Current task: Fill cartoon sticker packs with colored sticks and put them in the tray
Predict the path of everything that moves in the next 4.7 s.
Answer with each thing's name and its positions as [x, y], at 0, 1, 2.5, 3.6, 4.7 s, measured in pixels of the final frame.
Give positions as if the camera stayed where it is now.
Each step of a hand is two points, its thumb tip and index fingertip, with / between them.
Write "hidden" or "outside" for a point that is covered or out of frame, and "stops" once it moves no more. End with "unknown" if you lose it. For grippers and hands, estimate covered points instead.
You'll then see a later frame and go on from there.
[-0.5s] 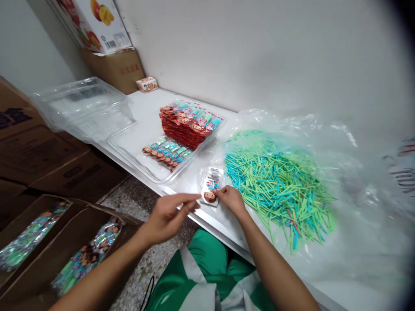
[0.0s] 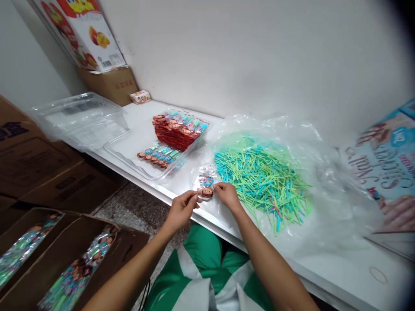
cartoon sticker pack: [207, 184] [257, 248] [245, 227] [244, 228] [247, 230]
bunch of green sticks: hidden hidden [299, 195] [285, 210] [281, 218]
left hand: [200, 197]/[203, 193] [267, 239]/[266, 239] [250, 213]/[249, 213] stops
right hand: [215, 185]/[213, 191] [266, 228]/[262, 231] [298, 194]/[298, 198] [291, 206]/[284, 205] [282, 216]/[278, 216]

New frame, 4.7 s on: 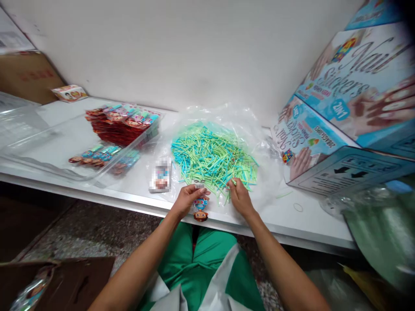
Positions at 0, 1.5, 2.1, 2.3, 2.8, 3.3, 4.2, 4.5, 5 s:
cartoon sticker pack: [202, 204] [193, 222] [191, 250] [198, 253] [201, 244] [201, 242] [205, 247] stops
bunch of green sticks: [230, 185] [207, 211] [212, 217] [207, 222] [207, 209] [208, 211] [211, 217] stops
left hand: [205, 189]/[206, 189] [203, 215]/[203, 220] [209, 221]/[211, 225] [214, 223]/[216, 231] [208, 215]/[212, 221] [210, 216]/[212, 223] [213, 218]/[217, 225] stops
right hand: [230, 182]/[228, 185] [210, 218]/[203, 211] [208, 223]/[195, 201] [202, 202]/[196, 193] [211, 207]/[210, 211] [213, 207]/[210, 210] [216, 210]/[214, 207] [214, 209]/[210, 209] [213, 212]/[211, 211]

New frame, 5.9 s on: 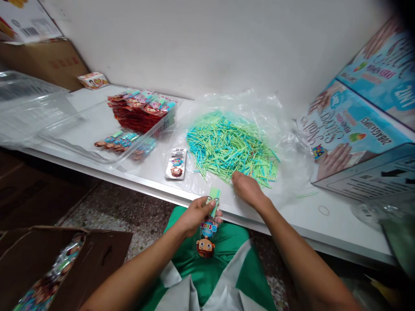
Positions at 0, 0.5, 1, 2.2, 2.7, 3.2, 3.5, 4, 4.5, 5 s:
cartoon sticker pack: [208, 229] [209, 226] [208, 216] [112, 127] [109, 139] stops
cartoon sticker pack: [176, 163] [176, 163] [176, 163] [176, 163] [176, 163] [174, 165] [168, 162] [201, 185] [207, 197] [212, 200]
bunch of green sticks: [213, 200] [218, 200] [213, 196] [118, 118] hidden hidden hidden hidden hidden hidden
left hand: [218, 202]/[217, 205] [222, 207]/[222, 207] [218, 201]/[220, 199] [117, 124]/[102, 113] [174, 156]/[168, 151] [170, 158]/[167, 158] [166, 155]/[166, 155] [198, 171]/[199, 170] [215, 185]/[215, 185] [219, 188]/[219, 189]
right hand: [235, 180]/[233, 181] [234, 189]/[230, 192] [224, 195]/[219, 190] [236, 180]/[232, 179] [226, 182]/[222, 181] [235, 190]/[231, 189] [232, 191]/[227, 191] [216, 185]/[215, 181] [228, 192]/[227, 198] [266, 166]/[272, 168]

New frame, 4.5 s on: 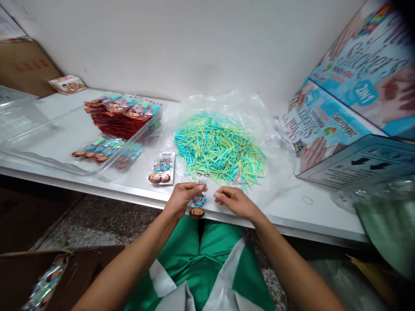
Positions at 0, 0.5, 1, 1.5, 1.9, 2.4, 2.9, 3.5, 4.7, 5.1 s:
cartoon sticker pack: [198, 200] [203, 203] [200, 203] [196, 200] [191, 197] [187, 197] [185, 197] [188, 198] [194, 201] [201, 204]
bunch of green sticks: hidden [257, 163] [251, 163] [243, 162] [223, 178] [215, 177] [225, 170] [225, 188] [222, 186] [218, 185]
left hand: [205, 188]/[206, 188] [209, 190]/[210, 191] [207, 190]/[207, 192] [201, 187]/[201, 188] [195, 185]/[195, 185] [191, 184]/[191, 183] [187, 185]/[188, 184] [190, 185]/[191, 185] [198, 188]/[197, 188] [207, 195]/[209, 194]
right hand: [219, 194]/[218, 200] [254, 164]/[259, 165] unknown

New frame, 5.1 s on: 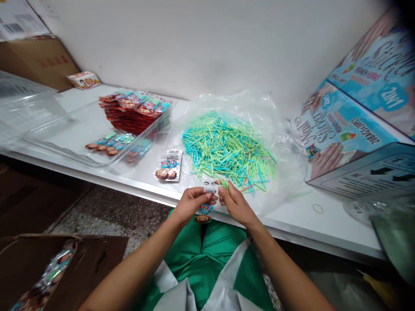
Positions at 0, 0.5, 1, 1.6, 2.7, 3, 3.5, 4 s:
cartoon sticker pack: [206, 203] [202, 214] [203, 202] [204, 231] [212, 226] [212, 227] [214, 232] [213, 234]
bunch of green sticks: [224, 185] [226, 187] [218, 197] [220, 200] [217, 194] [217, 195] [219, 199] [220, 201]
left hand: [213, 194]/[215, 194] [215, 197]/[213, 198] [211, 199]/[213, 197] [221, 206]/[221, 211] [221, 199]/[221, 205] [222, 199]/[224, 206] [224, 202]/[227, 208] [224, 203]/[226, 211]
right hand: [223, 188]/[221, 191] [224, 192]/[219, 192] [222, 206]/[212, 192] [219, 198]/[211, 183] [226, 191]/[224, 194] [226, 191]/[223, 193] stops

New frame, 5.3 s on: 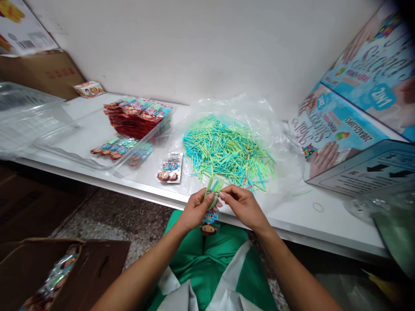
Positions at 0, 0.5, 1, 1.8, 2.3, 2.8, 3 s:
cartoon sticker pack: [210, 214] [208, 197] [200, 191] [106, 142] stops
cartoon sticker pack: [167, 168] [167, 168] [167, 168] [167, 168] [169, 168] [165, 168] [190, 186]
bunch of green sticks: [213, 190] [209, 194] [201, 180] [120, 135] hidden hidden hidden
left hand: [215, 195]/[220, 196] [217, 206]/[216, 185] [202, 190]/[202, 186] [113, 134]/[97, 125] [172, 164]/[167, 160] [169, 162]/[160, 162] [194, 176]/[190, 173]
right hand: [222, 194]/[220, 198] [227, 189]/[223, 188] [224, 182]/[220, 183] [227, 182]/[225, 182] [221, 185]/[218, 185] [231, 190]/[228, 191] [216, 194]/[215, 185]

